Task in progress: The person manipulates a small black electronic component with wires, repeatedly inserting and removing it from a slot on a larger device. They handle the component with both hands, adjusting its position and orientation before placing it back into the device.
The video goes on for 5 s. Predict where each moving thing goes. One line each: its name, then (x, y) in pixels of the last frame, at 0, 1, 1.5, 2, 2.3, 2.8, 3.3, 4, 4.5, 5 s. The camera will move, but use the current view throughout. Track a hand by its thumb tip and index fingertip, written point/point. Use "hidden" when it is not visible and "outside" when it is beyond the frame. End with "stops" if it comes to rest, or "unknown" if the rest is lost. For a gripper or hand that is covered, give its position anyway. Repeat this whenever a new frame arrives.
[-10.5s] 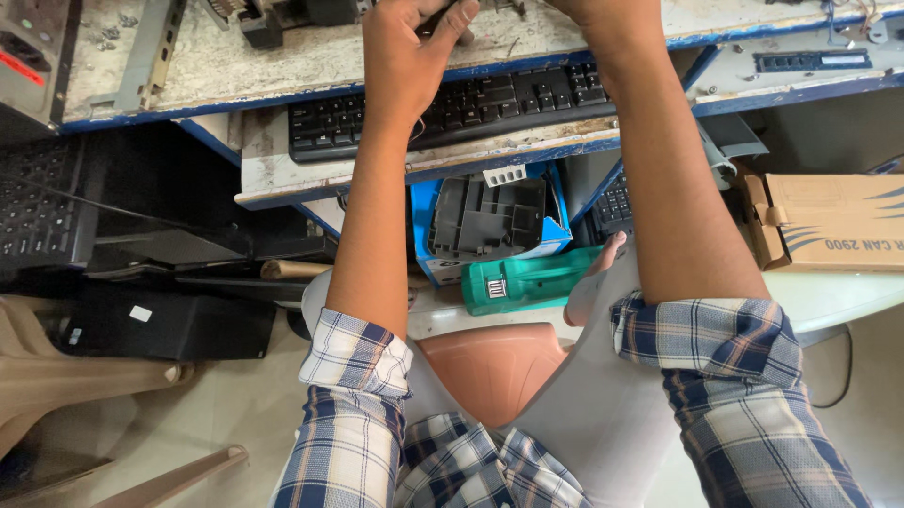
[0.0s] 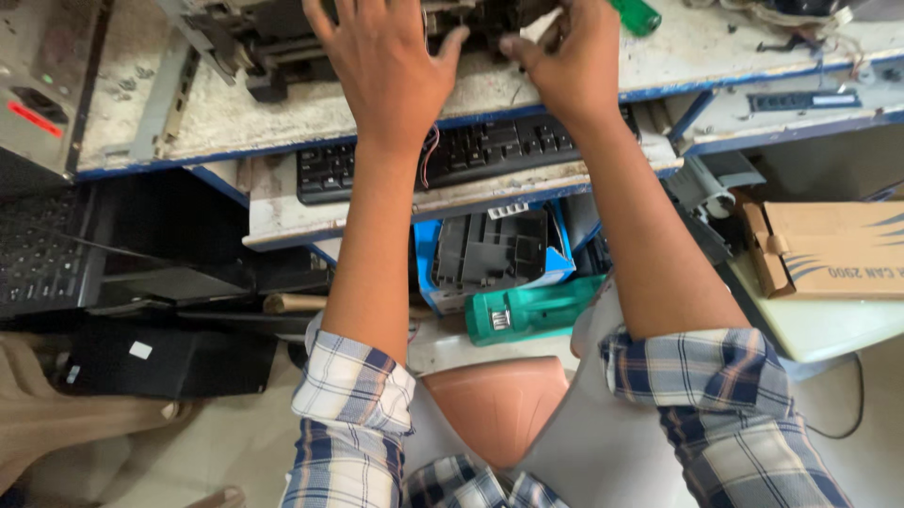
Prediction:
small black component with wires: (487, 34) (493, 31) (500, 20) (485, 24) (491, 20) (490, 20) (496, 26) (508, 30) stops
left hand: (460, 25)/outside (467, 29)/outside (477, 37)/(456, 34) (471, 34)/(455, 37) (469, 36)/(458, 29) (458, 42)/(466, 27) (478, 31)/(469, 29) (489, 19)/(479, 37) (482, 24)/(479, 46) (491, 22)/(483, 33)
right hand: (508, 44)/(527, 16) (514, 55)/(536, 14) (511, 48)/(550, 7) (486, 79)/(506, 34) (484, 89)/(520, 20) (489, 83)/(521, 17) (499, 58)/(520, 17) (527, 45)/(540, 41) (521, 51)/(534, 38) (521, 47)/(561, 14)

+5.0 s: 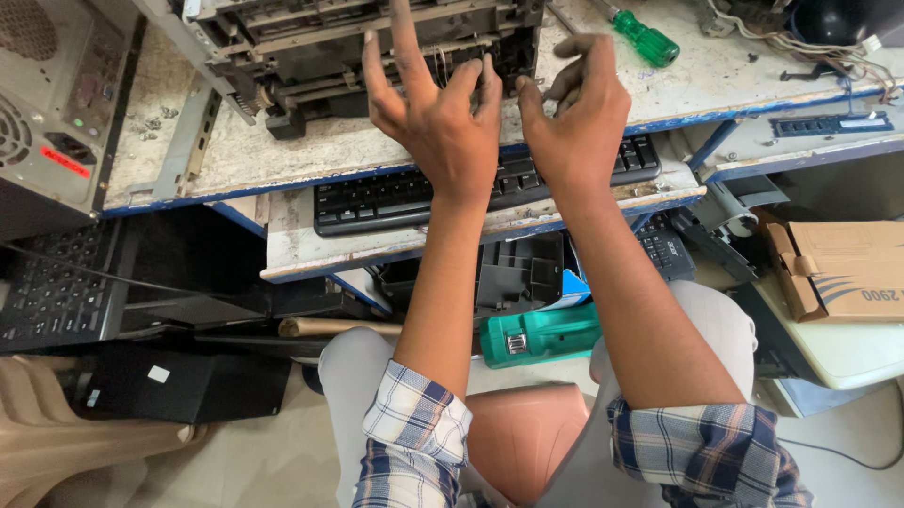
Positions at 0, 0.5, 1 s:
small black component with wires: (504, 66) (485, 64) (472, 58)
left hand: (492, 61)/(484, 72) (472, 80)/(477, 72) (414, 49)/(402, 11)
right hand: (524, 82)/(563, 52) (500, 80)/(536, 45) (493, 65)/(545, 26)

